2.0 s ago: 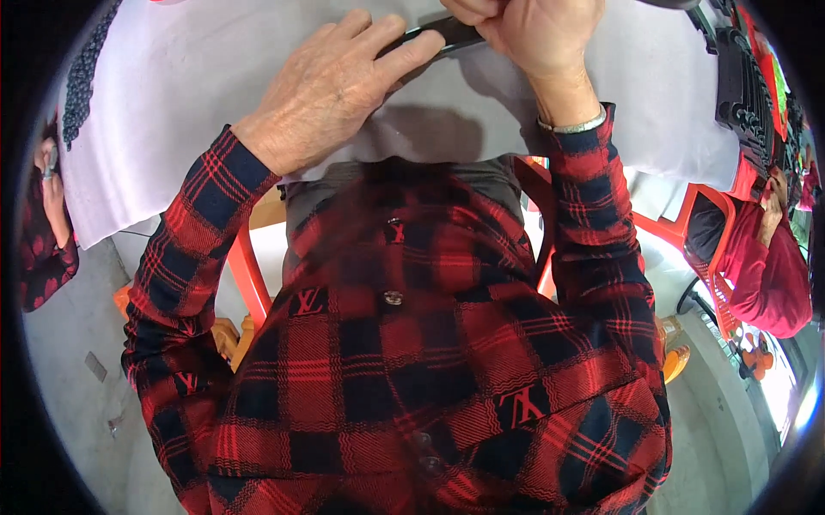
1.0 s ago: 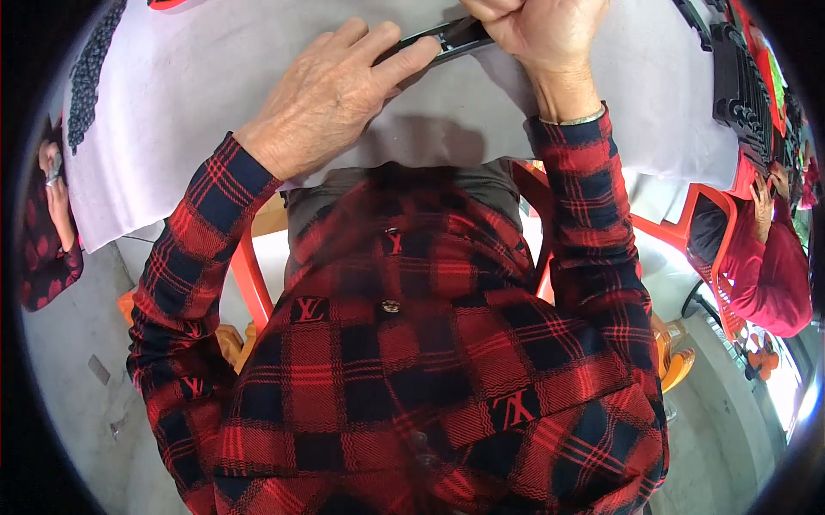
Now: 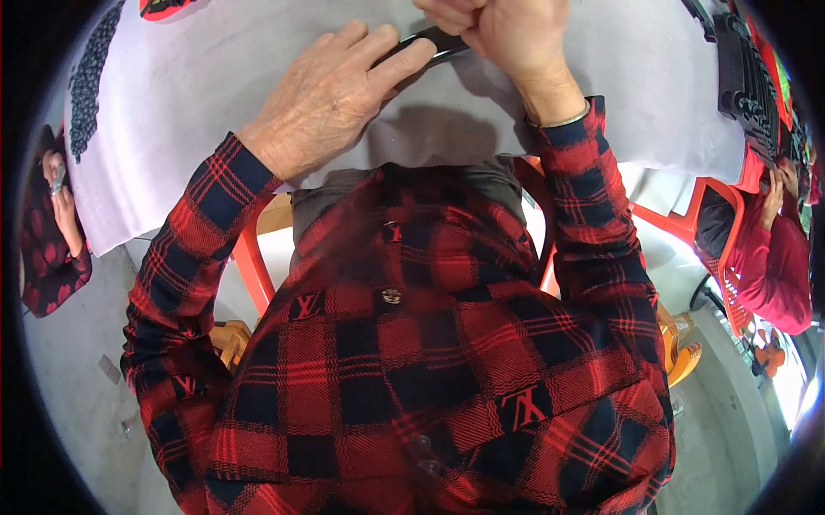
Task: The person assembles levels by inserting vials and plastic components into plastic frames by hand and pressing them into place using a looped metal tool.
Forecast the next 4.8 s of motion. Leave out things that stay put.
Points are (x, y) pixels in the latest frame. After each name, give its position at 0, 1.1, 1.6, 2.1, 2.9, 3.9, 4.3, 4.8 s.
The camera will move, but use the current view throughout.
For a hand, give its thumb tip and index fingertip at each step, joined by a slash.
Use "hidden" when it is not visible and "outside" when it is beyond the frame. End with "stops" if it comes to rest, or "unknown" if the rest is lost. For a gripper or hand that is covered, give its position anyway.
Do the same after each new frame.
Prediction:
black plastic level frame: (438, 41) (448, 43) (432, 50) (434, 46) (436, 43) (424, 53) (243, 52) (138, 131)
left hand: (390, 80)/(432, 50) (386, 93)/(408, 49) (381, 92)/(377, 46) (384, 92)/(381, 46) (384, 90)/(381, 47) (389, 97)/(389, 55) (223, 121)/(196, 103) (152, 150)/(130, 161)
right hand: outside outside outside (446, 79)/(466, 38) (455, 71)/(473, 28) (420, 89)/(405, 70) (452, 33)/(446, 25) outside

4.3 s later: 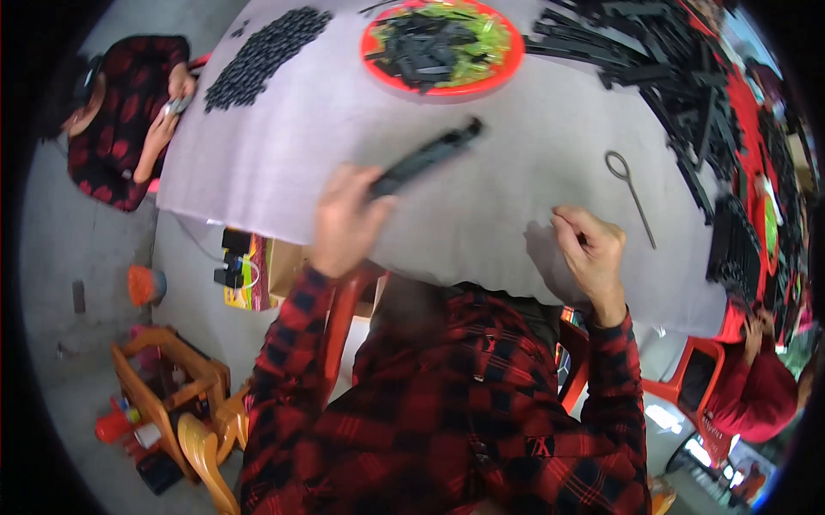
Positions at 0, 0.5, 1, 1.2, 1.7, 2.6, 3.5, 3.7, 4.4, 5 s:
black plastic level frame: (419, 161) (273, 146) stops
black plastic level frame: (583, 51) (583, 51) (579, 54) (592, 61) (557, 207) (514, 210) (510, 214) (515, 219) stops
left hand: (385, 201)/(376, 173) (278, 173)/(253, 164) (319, 183)/(304, 169) (385, 207)/(374, 222) (451, 168)/(462, 182) (490, 221)/(509, 177) (494, 229)/(490, 221) (496, 231)/(493, 223) (502, 241)/(507, 200) (504, 237)/(509, 205)
right hand: (557, 220)/(556, 215) (610, 135)/(611, 129) (588, 71)/(588, 44) (603, 83)/(606, 64) (577, 204)/(584, 189) (525, 184)/(510, 166) (483, 65)/(485, 64) (522, 95)/(522, 92) (540, 225)/(540, 216) (536, 223)/(533, 215)

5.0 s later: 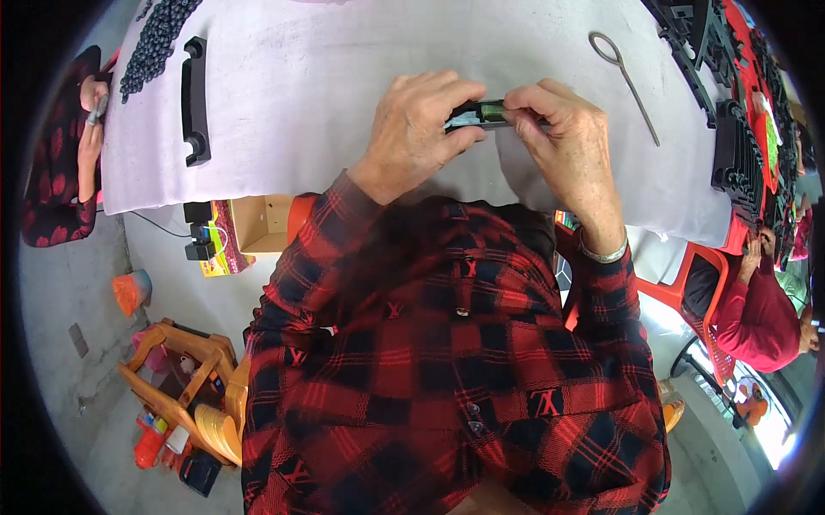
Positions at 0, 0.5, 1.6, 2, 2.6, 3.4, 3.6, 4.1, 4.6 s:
left hand: (478, 135)/(479, 95) (484, 133)/(483, 97) (479, 108)/(486, 95) (474, 105)/(471, 93) (458, 117)/(472, 75) (440, 124)/(452, 87) (447, 138)/(455, 78) (450, 138)/(444, 81) (457, 140)/(451, 83)
right hand: (517, 114)/(513, 105) (511, 113)/(509, 105) (531, 97)/(535, 87) (503, 131)/(500, 116) (497, 134)/(496, 112) (563, 96)/(563, 83) (581, 65)/(574, 58) outside outside

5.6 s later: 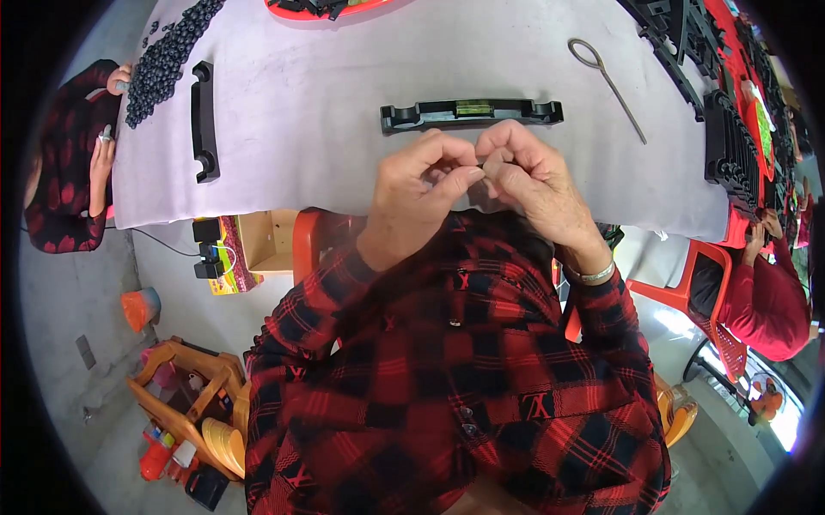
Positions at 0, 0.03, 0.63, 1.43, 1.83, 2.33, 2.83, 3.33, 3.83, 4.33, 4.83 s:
black plastic level frame: (472, 113) (472, 113) (472, 113) (480, 111) (482, 111) (479, 110) (485, 111) (490, 115) stops
small black plastic strip: (481, 165) (480, 164) (488, 148) (486, 110) (487, 108) (487, 108) (490, 108) (495, 110) stops
left hand: (474, 173)/(470, 163) (474, 171)/(469, 160) (469, 159)/(466, 141) (462, 133)/(458, 99) (463, 133)/(458, 100) (466, 134)/(460, 100) (466, 135)/(462, 98) (471, 140)/(469, 86) (475, 140)/(466, 105) (472, 140)/(461, 112) (473, 141)/(462, 113)
right hand: (488, 167)/(478, 156) (488, 167)/(480, 151) (505, 145)/(505, 149) (506, 101)/(505, 110) (508, 99)/(508, 112) (510, 100)/(510, 108) (511, 97)/(513, 106) (516, 97)/(517, 107) (521, 100)/(524, 107) stops

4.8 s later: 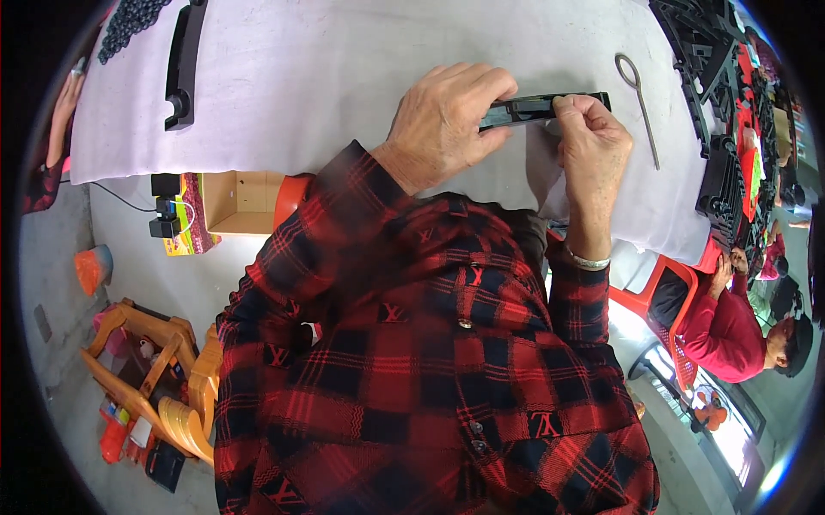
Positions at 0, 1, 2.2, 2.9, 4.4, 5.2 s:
looped metal tool: (643, 107) (643, 107) (643, 107) (643, 107) (640, 110) (692, 106)
left hand: (504, 129)/(504, 98) (496, 131)/(517, 113) (498, 121)/(523, 106) (497, 122)/(530, 102) stops
right hand: (562, 101)/(555, 107) (555, 95)/(552, 99) (538, 126)/(536, 102) (544, 120)/(549, 107) (631, 94)/(636, 83) (698, 68)/(675, 93)

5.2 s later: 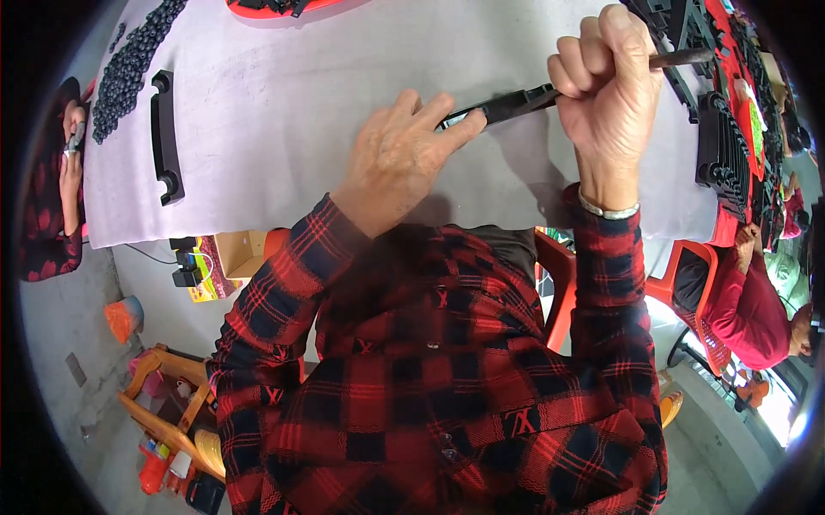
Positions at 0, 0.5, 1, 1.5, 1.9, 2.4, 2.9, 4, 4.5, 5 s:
black plastic level frame: (483, 115) (482, 113) (483, 115) (484, 114) (484, 113) (485, 112) (484, 110) (465, 121) stops
looped metal tool: (625, 67) (581, 67) (577, 64) (586, 65) (587, 65) (588, 71) (574, 73) (595, 59) (611, 81) (611, 81)
small black plastic strip: (490, 111) (488, 112) (489, 111) (489, 110) (489, 110) (491, 109) (489, 107) (466, 119) stops
left hand: (452, 139)/(479, 115) (455, 140)/(477, 118) (440, 140)/(474, 119) (438, 137)/(474, 119) (439, 138)/(473, 119) (439, 140)/(475, 118) (439, 141)/(472, 122) (431, 150)/(429, 113) (436, 150)/(430, 115) (441, 151)/(438, 121)
right hand: (626, 20)/(612, 60) (602, 20)/(574, 61) (581, 8)/(554, 52) (602, 11)/(572, 55) (596, 7)/(569, 58) (591, 9)/(569, 62) (566, 14)/(551, 67) (595, 47)/(596, 57) (527, 95)/(542, 79) (480, 139)/(503, 107)

